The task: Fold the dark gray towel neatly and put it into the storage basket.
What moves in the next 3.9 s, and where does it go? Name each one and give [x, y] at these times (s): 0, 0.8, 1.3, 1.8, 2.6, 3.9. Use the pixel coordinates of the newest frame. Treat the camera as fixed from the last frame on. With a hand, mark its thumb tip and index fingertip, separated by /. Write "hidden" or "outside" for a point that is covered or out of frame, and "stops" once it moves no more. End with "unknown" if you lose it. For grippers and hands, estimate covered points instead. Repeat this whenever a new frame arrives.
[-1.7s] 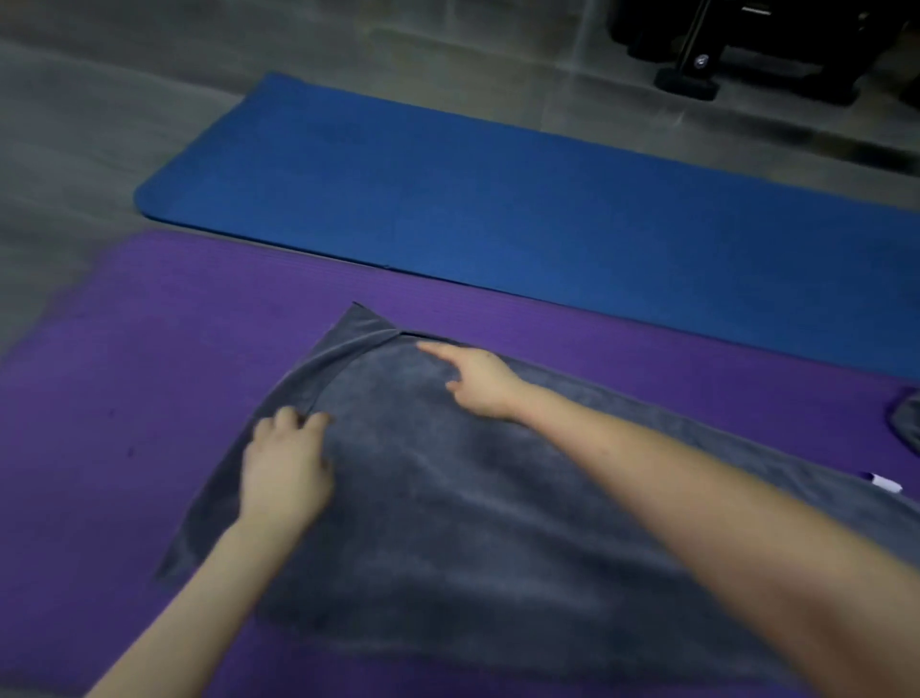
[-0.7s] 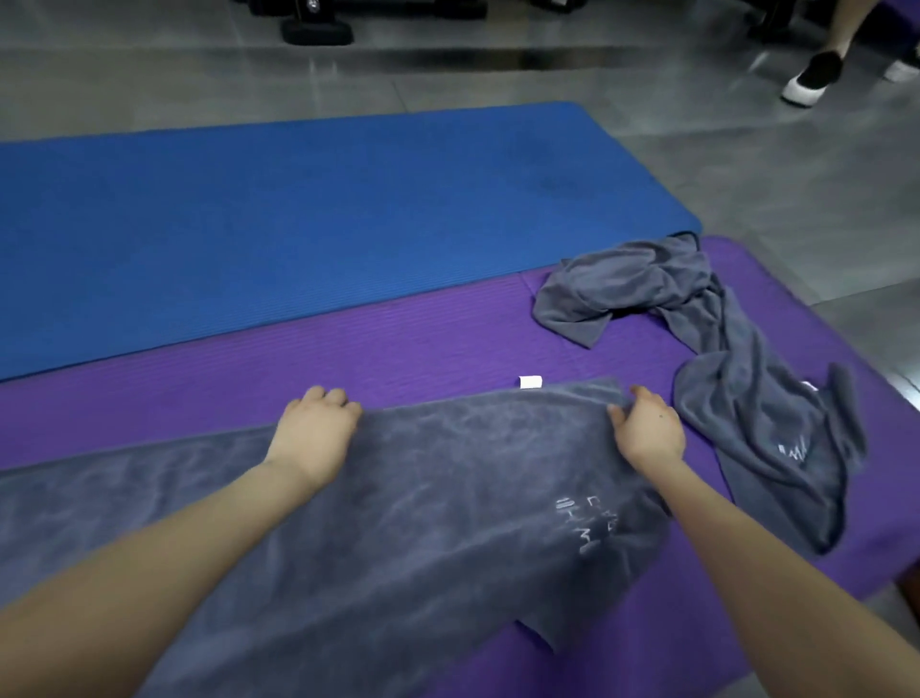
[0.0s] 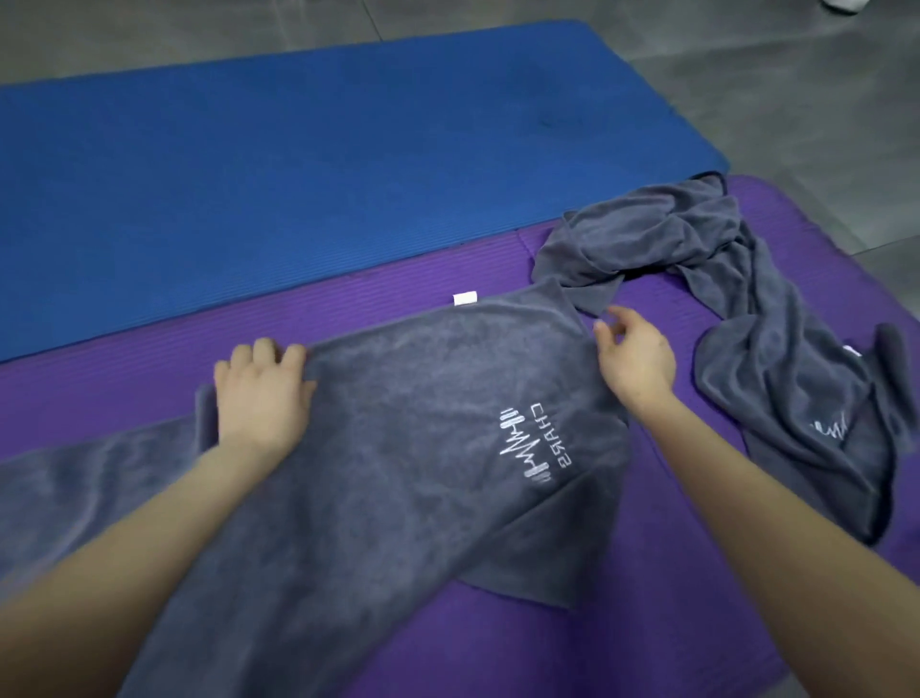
dark gray towel: [280, 511] [146, 688] [205, 655] [229, 625] [188, 687] outside
left hand: [300, 390]/[288, 367] [389, 563]/[392, 544] outside/[454, 638] outside/[448, 635] [282, 675]/[324, 603] outside
right hand: [600, 322]/[611, 308] [662, 547]/[676, 550] [704, 546]/[742, 534] [731, 626]/[708, 579] [440, 562]/[456, 525] outside

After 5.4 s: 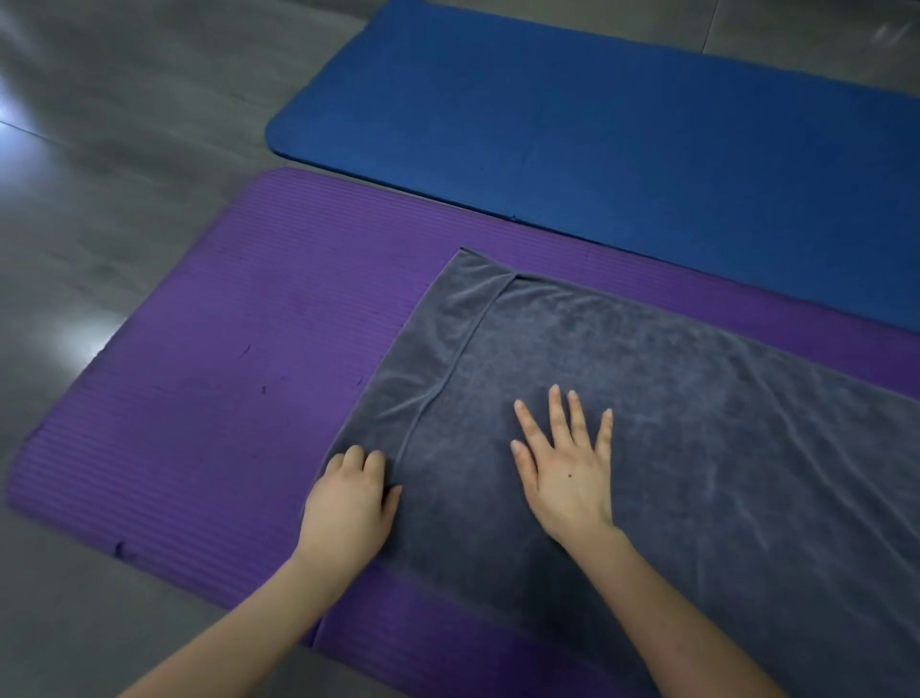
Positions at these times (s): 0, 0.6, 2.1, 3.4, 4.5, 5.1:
dark gray towel: [704, 496] [707, 510] [722, 513] [831, 523] [902, 598] [822, 545]
left hand: [391, 520]/[376, 497] [387, 505]/[393, 471] [611, 327]/[603, 304] outside outside [897, 290]/[874, 252]
right hand: [520, 431]/[524, 410] [489, 486]/[491, 456] [733, 460]/[727, 425] outside outside outside/[888, 610]

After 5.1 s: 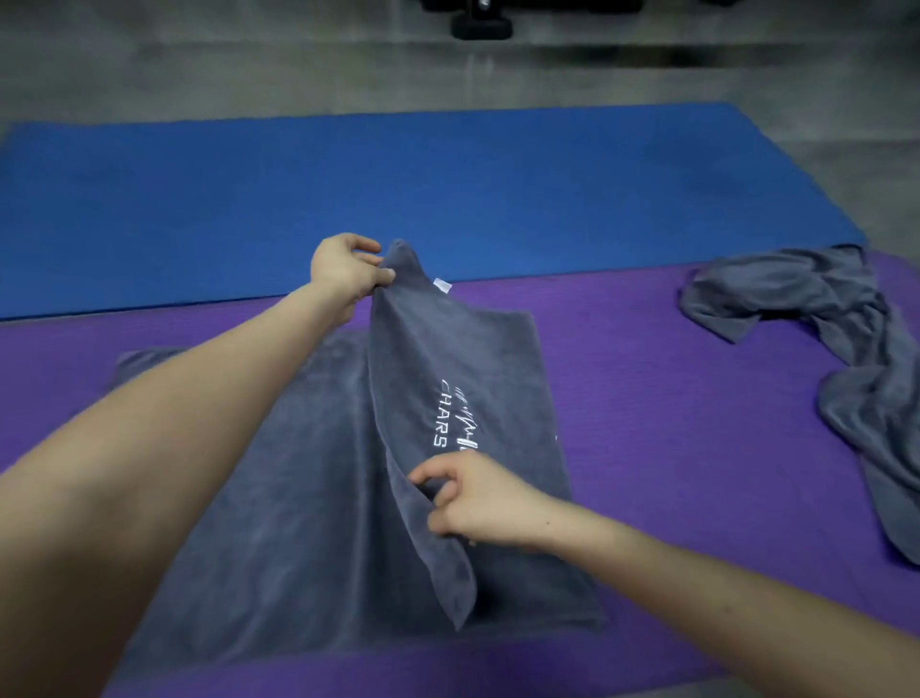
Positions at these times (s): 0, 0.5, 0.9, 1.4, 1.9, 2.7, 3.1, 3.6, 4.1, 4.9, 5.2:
dark gray towel: [367, 475] [222, 474] [272, 463] [261, 502] [255, 504] [226, 484] [230, 484] [189, 471] [187, 333] [303, 305] [342, 479]
left hand: [394, 276]/[381, 254] [120, 319]/[100, 311] [135, 435]/[128, 458] [140, 501]/[140, 543] [154, 619]/[151, 615] [15, 620]/outside [24, 626]/outside outside outside [34, 365]/[52, 359] [82, 625]/[107, 610]
right hand: [439, 518]/[399, 499] [123, 565]/[93, 559] [207, 505]/[214, 511] [196, 372]/[213, 349] [211, 334]/[219, 325] [135, 339]/[146, 340] [149, 352]/[172, 337] [208, 291]/[202, 285] [348, 63]/[343, 42] [529, 321]/[522, 303] [553, 530]/[541, 512]

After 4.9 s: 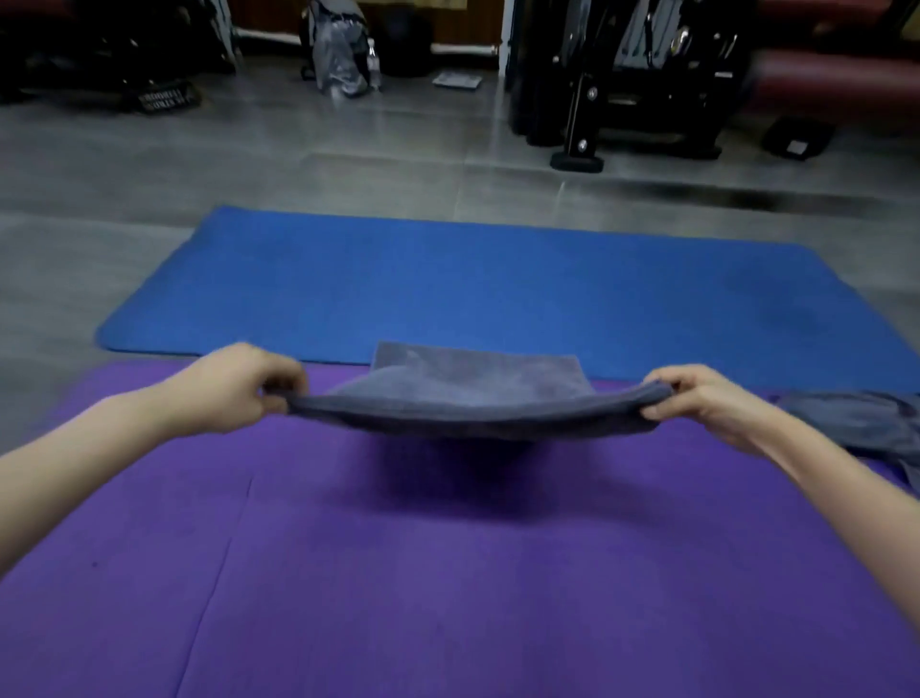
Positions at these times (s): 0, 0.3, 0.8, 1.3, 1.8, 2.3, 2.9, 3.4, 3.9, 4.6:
dark gray towel: [477, 391] [469, 534] [473, 516] [471, 488] [470, 479] [475, 507] [488, 519] [489, 522] [482, 522] [471, 531]
left hand: [281, 406]/[299, 404] [265, 617]/[290, 608] [353, 460]/[355, 460] [358, 407]/[360, 402] [390, 488]/[378, 486] [336, 560]/[356, 549] [375, 460]/[372, 458] [365, 496]/[344, 515] [411, 411]/[396, 393] [432, 674]/[462, 643]
right hand: [641, 427]/[638, 412] [649, 616]/[636, 597] [604, 497]/[602, 492] [575, 424]/[584, 433] [550, 511]/[556, 493] [614, 572]/[586, 562] [614, 512]/[610, 511] [605, 525]/[606, 510] [556, 630]/[575, 632] [508, 632]/[513, 656]

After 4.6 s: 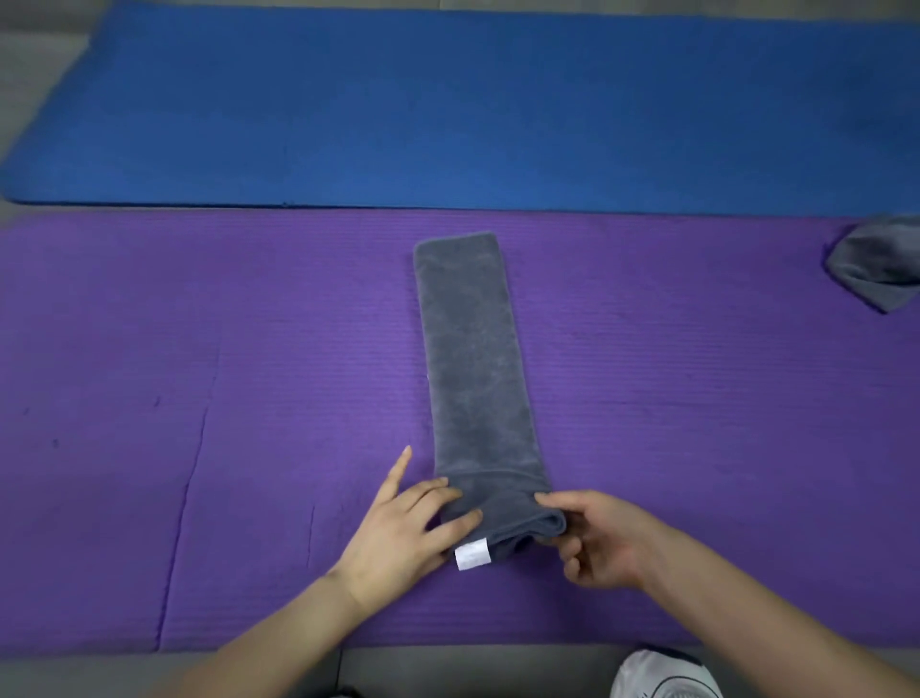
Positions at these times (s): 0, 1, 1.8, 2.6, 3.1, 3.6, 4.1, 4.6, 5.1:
dark gray towel: [480, 396] [471, 364] [468, 358] [481, 351] [476, 342] [482, 342] hidden hidden hidden
left hand: [443, 539]/[474, 509] [443, 368]/[432, 375] [435, 470]/[470, 389] [446, 312]/[432, 272] [451, 333]/[450, 294] [459, 337]/[454, 287] unknown
right hand: [526, 497]/[532, 519] [496, 374]/[496, 352] [510, 464]/[471, 392] [501, 312]/[497, 301] [494, 353]/[501, 298] [501, 350]/[504, 300] unknown

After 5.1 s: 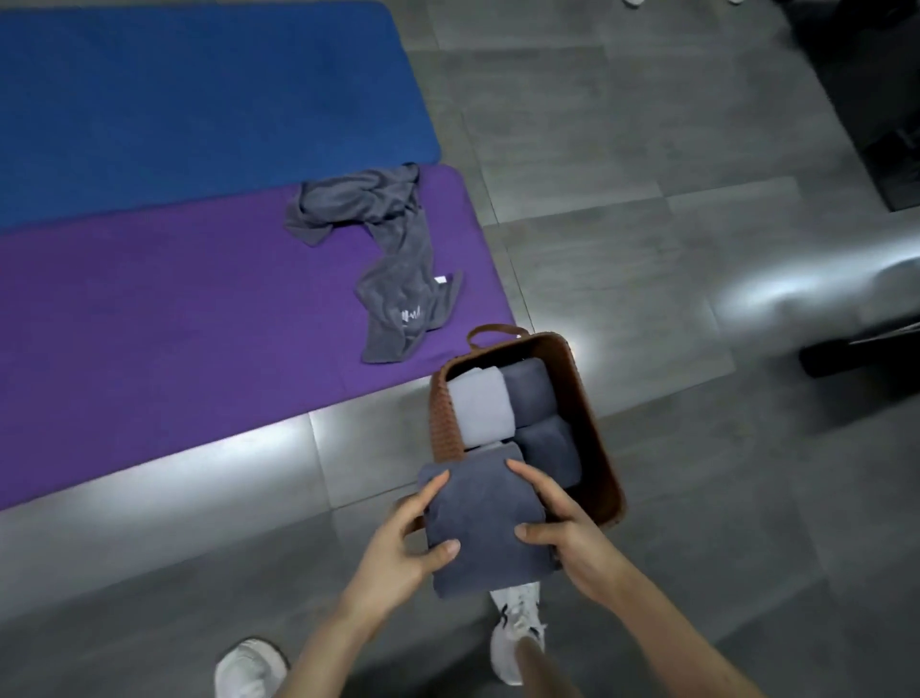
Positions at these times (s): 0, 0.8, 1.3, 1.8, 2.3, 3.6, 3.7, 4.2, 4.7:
dark gray towel: [487, 521] [509, 468] [501, 468] [498, 473] [498, 473] hidden hidden hidden hidden
dark gray towel: [400, 256] [400, 256] [400, 256] [400, 256] [400, 256] [391, 256] [368, 265] [241, 302] [225, 314]
left hand: [475, 549]/[451, 473] [503, 491]/[501, 450] [499, 492]/[488, 439] [495, 461]/[490, 423] [420, 404]/[421, 368] [240, 286]/[248, 272] [229, 286]/[236, 271] [144, 324]/[133, 321] [115, 359]/[116, 354]
right hand: [511, 536]/[504, 468] [523, 478]/[514, 439] [511, 495]/[501, 444] [510, 482]/[502, 438] [490, 420]/[484, 378] [357, 296]/[361, 284] [330, 297]/[327, 294] [198, 327]/[189, 319] [192, 339]/[194, 321]

